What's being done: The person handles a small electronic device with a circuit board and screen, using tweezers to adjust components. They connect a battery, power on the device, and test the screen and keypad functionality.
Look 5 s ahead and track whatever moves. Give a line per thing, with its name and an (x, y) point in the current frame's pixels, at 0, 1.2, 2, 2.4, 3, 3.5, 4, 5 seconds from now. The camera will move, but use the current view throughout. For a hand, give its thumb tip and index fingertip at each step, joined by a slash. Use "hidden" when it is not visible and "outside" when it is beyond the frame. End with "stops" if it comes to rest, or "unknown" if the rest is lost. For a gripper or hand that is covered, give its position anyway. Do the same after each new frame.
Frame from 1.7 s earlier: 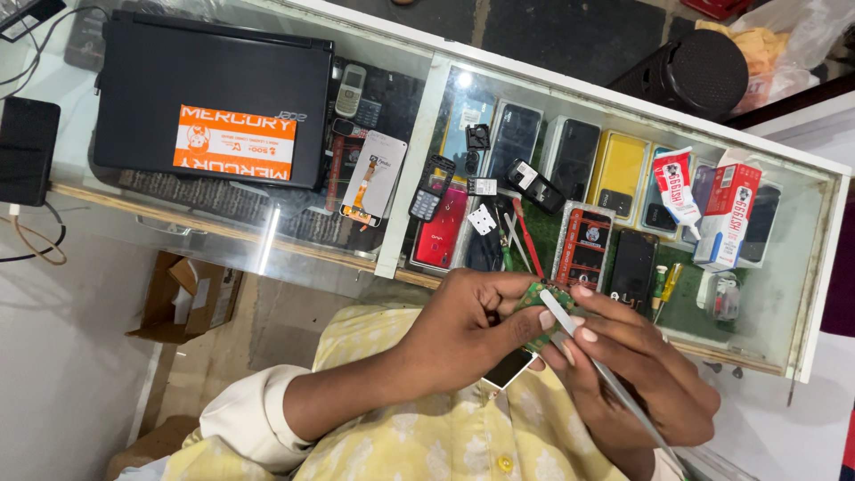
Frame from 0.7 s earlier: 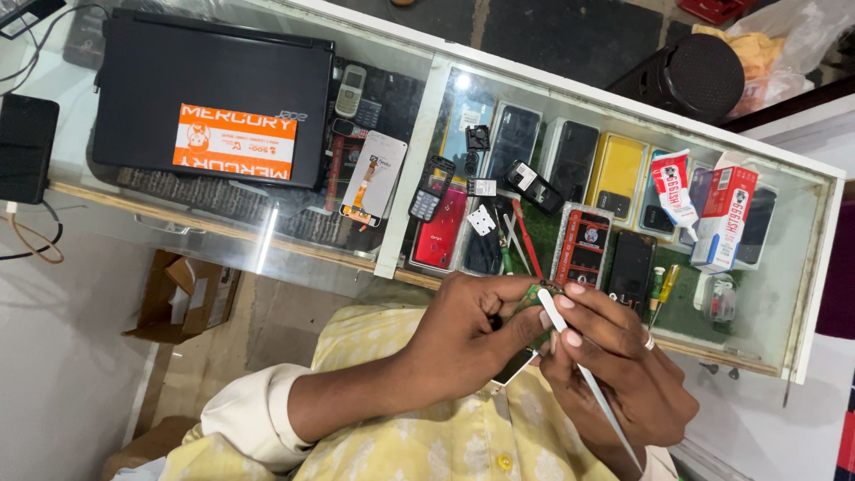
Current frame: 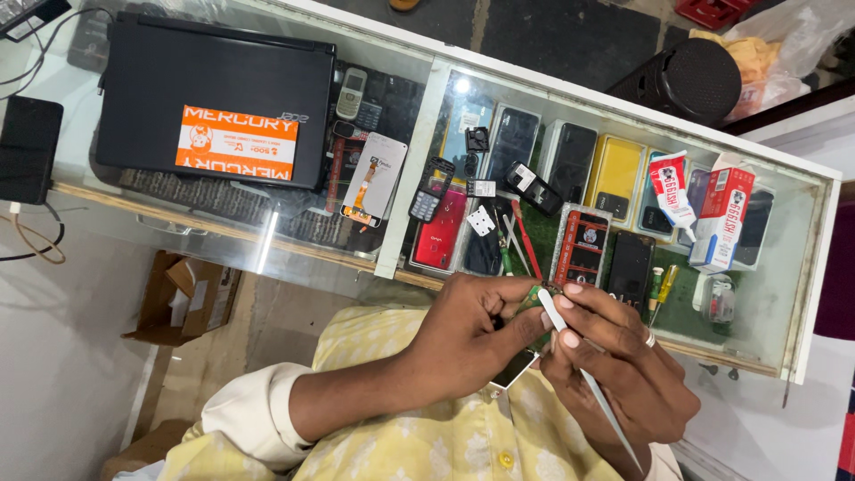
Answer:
green phone circuit board with screen: (530, 339) (532, 337) (530, 341) (527, 344) (525, 341) (520, 338) (508, 338) (523, 330)
metal tweezers: (589, 379) (582, 383) (580, 385) (577, 383) (575, 380) (577, 375) (634, 355) (635, 358)
left hand: (546, 314)/(559, 320) (543, 316)/(564, 302) (542, 316)/(560, 308) (541, 316)/(562, 309) (540, 315)/(549, 325) (537, 308)/(546, 320) (538, 322)/(560, 329) (546, 323)/(567, 322)
right hand: (555, 324)/(566, 321) (552, 320)/(565, 319) (551, 319)/(560, 321) (549, 323)/(558, 324) (548, 320)/(554, 319) (544, 323)/(557, 319) (583, 322)/(593, 321) (576, 315)/(591, 323)

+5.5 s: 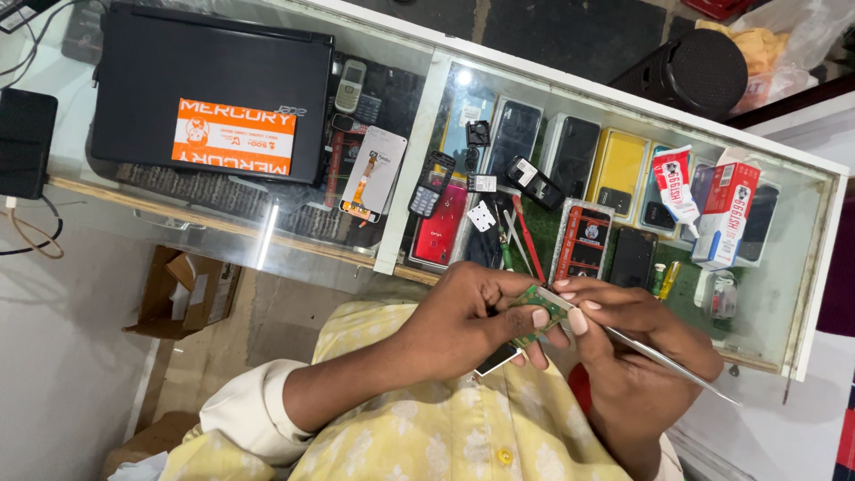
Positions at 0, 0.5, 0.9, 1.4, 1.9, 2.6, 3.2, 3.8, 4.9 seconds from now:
green phone circuit board with screen: (525, 326) (525, 330) (526, 330) (524, 327) (526, 323) (523, 323) (524, 322) (524, 320) (495, 342)
metal tweezers: (636, 346) (637, 352) (641, 346) (636, 337) (637, 340) (637, 342) (636, 349) (634, 340) (510, 261)
left hand: (547, 317)/(565, 321) (547, 321)/(563, 330) (544, 323)/(564, 330) (538, 323)/(559, 325) (539, 317)/(556, 326) (541, 315)/(558, 326) (543, 314)/(554, 327) (536, 310)/(549, 321) (520, 324)/(540, 327)
right hand: (579, 308)/(592, 313) (581, 312)/(591, 318) (587, 313)/(595, 318) (581, 311)/(588, 316) (576, 308)/(584, 312) (579, 306)/(587, 313) (580, 305)/(590, 308) (576, 302)/(588, 305) (520, 283)/(524, 283)

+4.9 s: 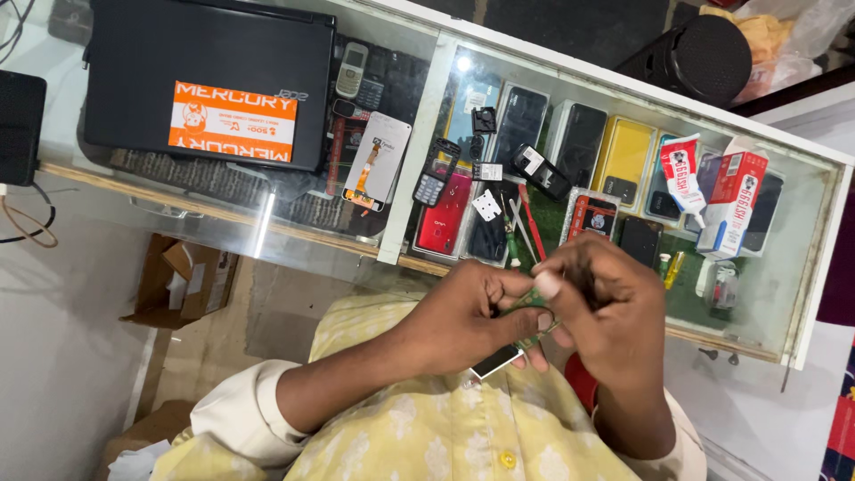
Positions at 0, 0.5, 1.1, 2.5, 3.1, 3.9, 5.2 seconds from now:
green phone circuit board with screen: (517, 337) (520, 351) (438, 259) (409, 248) (389, 249) (446, 235) (492, 229)
metal tweezers: (532, 254) hidden hidden hidden (471, 227) stops
left hand: (543, 318)/(563, 321) (531, 319)/(562, 332) (415, 211)/(462, 217) (402, 246)/(407, 238) (382, 240)/(387, 239) (443, 228)/(439, 228) (484, 226)/(486, 219)
right hand: (542, 276)/(546, 276) (540, 255)/(538, 253) (487, 244)/(489, 231) (420, 258)/(428, 246) (409, 246)/(413, 240) (498, 335)/(517, 319) (648, 229)/(667, 213)

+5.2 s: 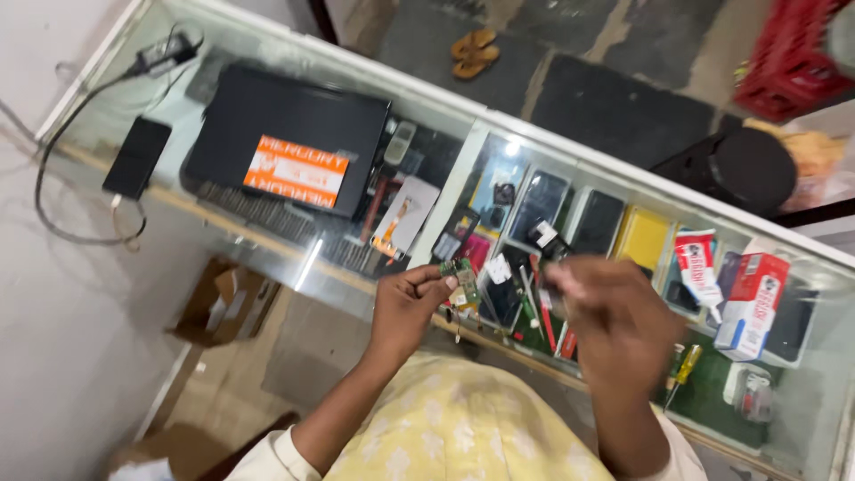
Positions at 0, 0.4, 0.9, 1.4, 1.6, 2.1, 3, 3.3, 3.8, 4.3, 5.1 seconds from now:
green phone circuit board with screen: (461, 286) (456, 274) (437, 267) (438, 258) (442, 257) (459, 257) (458, 295) (457, 297) (463, 298) (463, 303) (470, 299)
black phone battery: hidden hidden hidden (484, 357) (506, 379) (458, 275) (448, 330) (450, 335) (459, 325) (464, 318) hidden
left hand: (453, 282)/(459, 277) (446, 270)/(454, 268) (428, 262)/(438, 258) (419, 250)/(432, 243) (424, 249)/(439, 241) (442, 257)/(459, 249) (432, 287)/(461, 283) (434, 291)/(465, 285) (442, 315)/(465, 295) (452, 320)/(464, 297) (424, 302)/(436, 281)
right hand: (566, 296)/(573, 282) (568, 423)/(587, 443) unknown

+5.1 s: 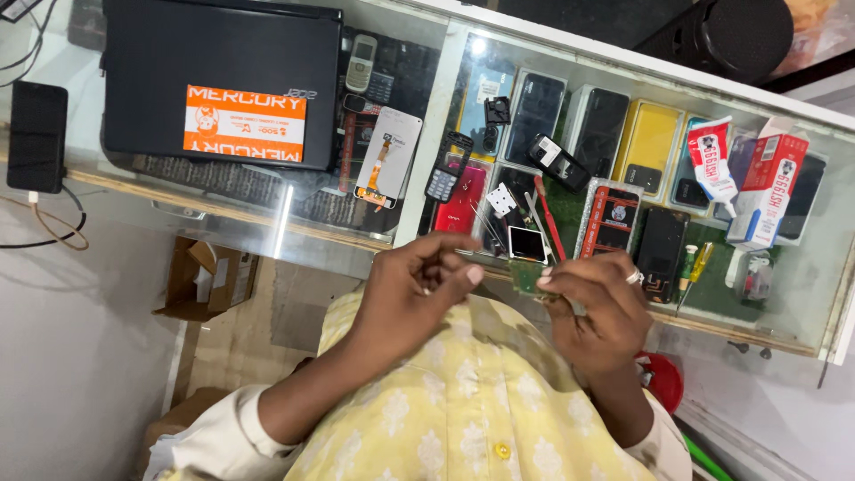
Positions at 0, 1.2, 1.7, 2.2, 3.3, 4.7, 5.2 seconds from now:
green phone circuit board with screen: (528, 262) (500, 262) (470, 241) (470, 236) (477, 225) stops
metal tweezers: (488, 228) hidden (500, 249) (550, 261) (566, 274) (566, 267) (569, 276)
left hand: (474, 274)/(480, 244) (491, 290)/(489, 240) (467, 269)/(461, 220) (465, 263)/(455, 213) (473, 255)/(465, 203) stops
right hand: (540, 285)/(549, 280) (513, 280)/(514, 266) (496, 254)/(505, 244) (550, 264)/(554, 255) (537, 260)/(543, 250) stops

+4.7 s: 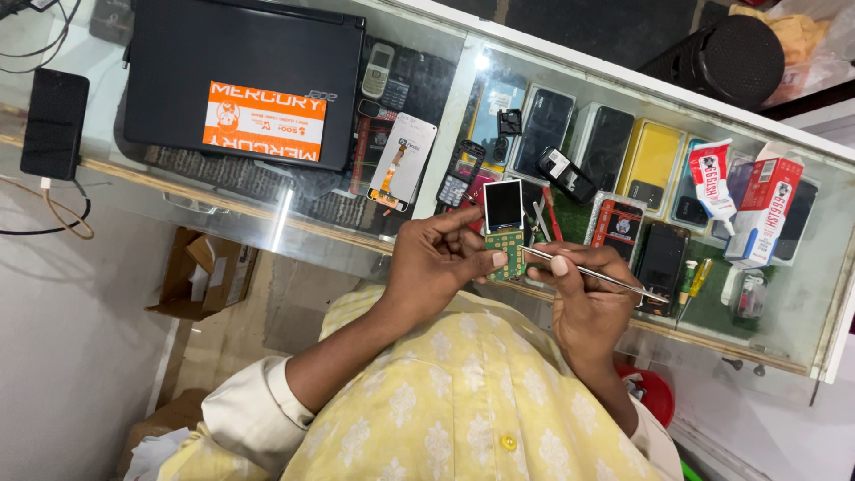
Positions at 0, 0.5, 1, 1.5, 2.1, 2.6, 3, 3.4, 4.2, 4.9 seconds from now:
green phone circuit board with screen: (504, 231) (504, 236) (504, 236) (504, 237) (505, 239) (507, 240) (509, 245) (512, 249) (511, 252) (523, 253)
metal tweezers: (593, 274) (596, 281) (596, 284) (595, 284) (596, 281) (599, 284) (603, 297) (606, 312) (603, 310) (608, 262)
left hand: (500, 260)/(491, 208) (501, 265)/(493, 212) (500, 264)/(494, 212) (500, 266)/(496, 212) (500, 266)/(493, 214) (499, 268)/(489, 217) (499, 272)/(495, 225) (501, 278)/(500, 225) (499, 281)/(494, 228) (510, 286)/(511, 226)
right hand: (563, 259)/(568, 256) (563, 265)/(568, 262) (562, 267)/(568, 263) (560, 267)/(569, 262) (562, 267)/(566, 263) (564, 269)/(570, 265) (566, 279)/(577, 274) (565, 290)/(577, 285) (565, 288)/(576, 284) (640, 247)/(602, 238)

